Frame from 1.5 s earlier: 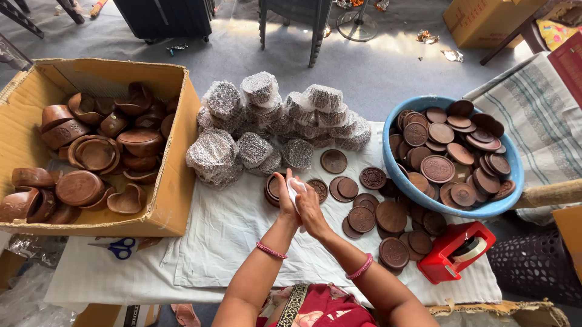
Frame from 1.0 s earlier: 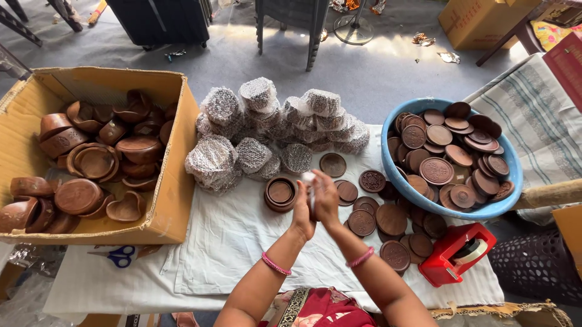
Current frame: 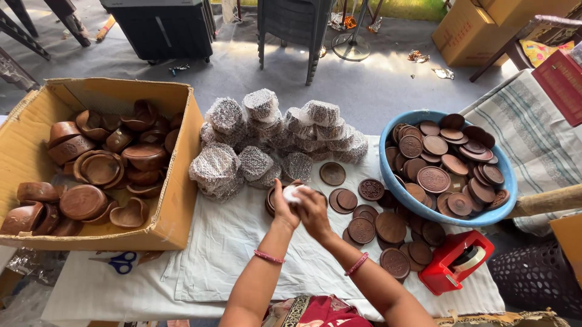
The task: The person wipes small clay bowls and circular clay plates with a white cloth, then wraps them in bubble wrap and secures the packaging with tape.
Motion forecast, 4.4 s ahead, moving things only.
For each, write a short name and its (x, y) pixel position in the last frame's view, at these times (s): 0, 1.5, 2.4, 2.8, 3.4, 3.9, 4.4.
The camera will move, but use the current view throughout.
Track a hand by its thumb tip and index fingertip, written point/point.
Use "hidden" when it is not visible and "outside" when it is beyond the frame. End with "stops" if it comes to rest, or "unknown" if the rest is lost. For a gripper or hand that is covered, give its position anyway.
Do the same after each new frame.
white wiping cloth: (292, 193) (301, 188) (309, 208) (296, 196) (290, 199) (318, 191) (346, 207)
small round clay plate: (296, 202) (298, 201) (300, 197) (301, 206) (308, 203) (313, 201) (282, 205)
left hand: (273, 180)/(298, 182) (289, 188)/(303, 182) (296, 189)/(299, 181) (292, 189)/(309, 186) (289, 191)/(308, 188) (310, 196)/(309, 186) (296, 213)/(291, 193)
right hand: (298, 205)/(295, 194) (309, 197)/(305, 187) (310, 195)/(303, 197) (300, 207)/(299, 194) (294, 214)/(290, 196) (323, 191)/(323, 183) (330, 240)/(336, 219)

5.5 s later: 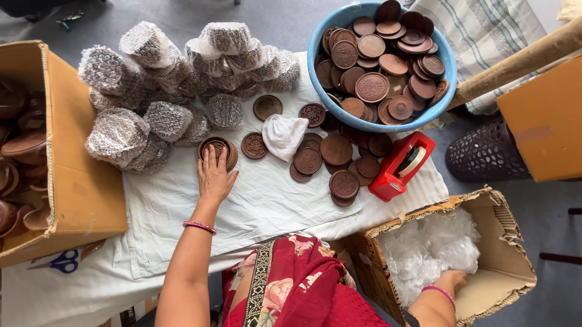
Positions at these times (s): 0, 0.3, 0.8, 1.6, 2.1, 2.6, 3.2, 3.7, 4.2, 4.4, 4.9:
bubble wrap sheet: (435, 257) (431, 262) (423, 265) (387, 211) (358, 190) (310, 172) (246, 161) (242, 173) (242, 152) (237, 161) (227, 163)
crumpled bubble wrap piece: hidden hidden hidden (456, 250) (480, 272) (468, 274) hidden hidden hidden hidden hidden
left hand: (238, 170)/(223, 145) (237, 172)/(224, 148) (238, 166)/(225, 147) (374, 220)/(380, 214) (350, 177)/(343, 168) (281, 166)/(282, 152) (235, 167)/(221, 159) (208, 171)/(207, 166) (170, 154)/(179, 157) (189, 153)/(198, 154) (188, 170)/(172, 154)
right hand: (457, 239)/(450, 247) (447, 252)/(448, 262) (437, 259)/(439, 257) (380, 219)/(391, 211) (439, 241)/(444, 241) (339, 158)/(340, 152) (265, 164)/(267, 135) (258, 149)/(258, 151) (301, 128)/(299, 132) (263, 148)/(283, 122) (269, 136)/(261, 129)

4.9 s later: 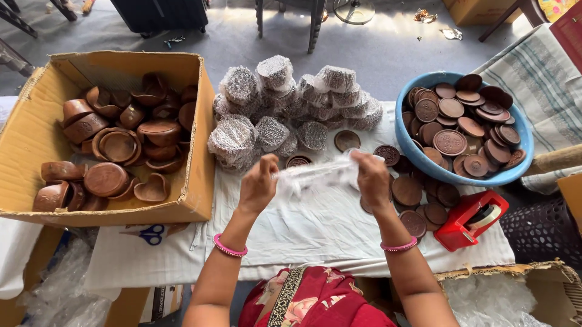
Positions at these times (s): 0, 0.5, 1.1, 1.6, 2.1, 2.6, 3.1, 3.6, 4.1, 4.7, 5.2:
clay bowl holding stacked plates: (298, 166) (298, 166) (302, 167) (305, 192) (302, 194) (303, 195) (309, 199) (303, 191) stops
bubble wrap sheet: (316, 177) (304, 168) (306, 160) (306, 186) (303, 193) (304, 194) (311, 200) (316, 191) (320, 191) (323, 192) (316, 196)
left hand: (280, 177)/(273, 160) (263, 182)/(269, 179) (309, 187)/(291, 150) (305, 221)/(295, 168) (297, 214)/(289, 175) (300, 223)/(296, 176) (321, 194)/(308, 168) (324, 207)/(318, 171) (323, 206)/(319, 177) (322, 205)/(316, 182) (321, 183)/(319, 170)
right hand: (359, 161)/(353, 153) (335, 192)/(328, 175) (302, 164)/(305, 150) (304, 215)/(303, 176) (325, 189)/(328, 171) (310, 215)/(312, 175) (321, 191)/(315, 182) (326, 177)/(324, 172) (327, 177)/(327, 170) (339, 170)/(339, 167) (326, 179)/(327, 176)

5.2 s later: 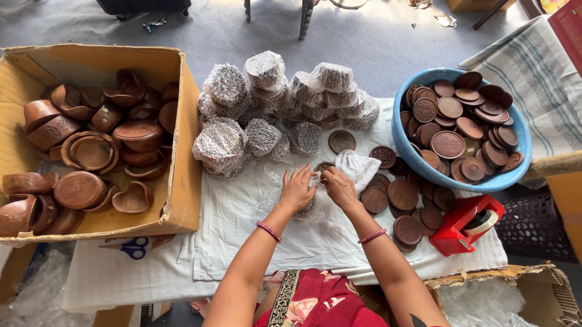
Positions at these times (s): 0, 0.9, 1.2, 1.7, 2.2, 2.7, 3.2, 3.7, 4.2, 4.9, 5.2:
bubble wrap sheet: (311, 200) (310, 201) (309, 201) (313, 199) (314, 197) (316, 194) (315, 188) (311, 195) (298, 201) (302, 198) (306, 199)
left hand: (316, 186)/(314, 172) (313, 175)/(311, 175) (313, 174)/(311, 175) (313, 175)/(311, 173) (314, 182)/(311, 177) (317, 184)/(310, 164) (321, 184)/(312, 159) (309, 206)/(294, 168) (299, 229)/(287, 178) (303, 194)/(290, 186) (299, 213)/(286, 184)
right hand: (322, 182)/(323, 178) (317, 185)/(314, 180) (317, 184)/(314, 180) (321, 181)/(323, 177) (323, 170)/(325, 170) (324, 169)/(330, 160) (328, 157)/(331, 157) (347, 165)/(345, 162) (301, 227)/(307, 179) (308, 207)/(317, 179) (313, 196)/(313, 197)

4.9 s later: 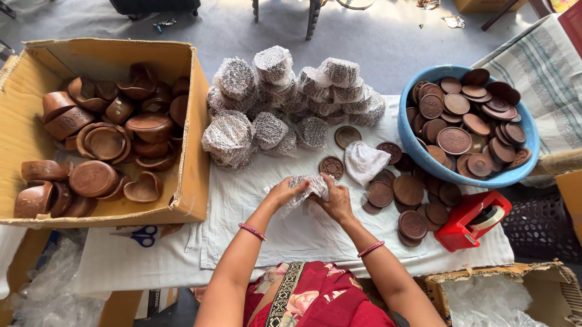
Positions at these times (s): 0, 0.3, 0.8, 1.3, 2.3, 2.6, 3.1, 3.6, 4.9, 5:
clay bowl holding stacked plates: (308, 190) (310, 188) (310, 188) (310, 188) (310, 188) (314, 188) (311, 200) stops
bubble wrap sheet: (306, 191) (310, 191) (308, 196) (308, 200) (320, 189) (321, 190) (317, 187) (313, 188) (315, 196) (316, 195)
left hand: (307, 186)/(295, 179) (304, 204)/(291, 176) (278, 211)/(264, 200) (277, 212)/(274, 188) (314, 189)/(322, 180) (320, 192)/(325, 172) (315, 200)/(310, 182) (315, 199)/(306, 186) (309, 194)/(303, 194) (310, 198)/(303, 195)
right hand: (312, 199)/(322, 171) (317, 188)/(317, 190) (337, 192)/(340, 179) (342, 214)/(350, 212) (343, 183)/(359, 169) (338, 187)/(340, 174) (317, 166)/(328, 143) (313, 151)/(313, 148) (309, 197)/(320, 189) (310, 195)/(321, 189)

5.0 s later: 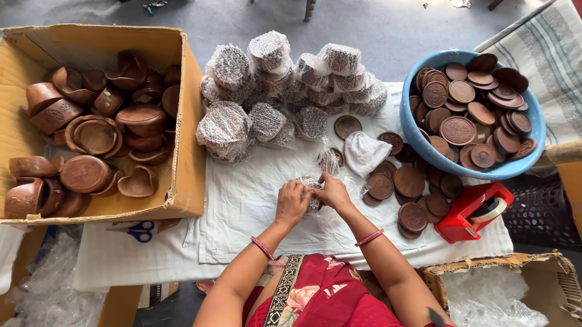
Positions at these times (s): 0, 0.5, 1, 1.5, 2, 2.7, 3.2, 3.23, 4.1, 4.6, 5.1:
clay bowl holding stacked plates: (310, 196) (311, 197) (307, 199) (310, 195) (310, 196) (311, 196) (312, 199) (312, 200) (318, 196) (313, 182) (318, 175)
bubble wrap sheet: (316, 189) (316, 189) (321, 185) (322, 187) (321, 185) (314, 189) (314, 194) (314, 194) (318, 189) (316, 173) (322, 169)
left hand: (311, 192)/(304, 189) (317, 203)/(306, 180) (308, 194)/(306, 187) (326, 212)/(314, 181) (319, 215)/(318, 188) (313, 209)/(311, 193) (305, 185)/(303, 182) (301, 182)/(300, 181) (322, 200)/(322, 195) (337, 203)/(327, 182) (323, 190)/(328, 174)
right hand: (311, 189)/(322, 183) (319, 186)/(323, 181) (305, 204)/(300, 189) (333, 176)/(340, 174) (320, 157)/(331, 146) (313, 186)/(315, 185) (323, 190)/(322, 191) (321, 193)/(320, 191) (314, 220)/(318, 203) (340, 167)/(341, 160) (329, 156)/(340, 142)

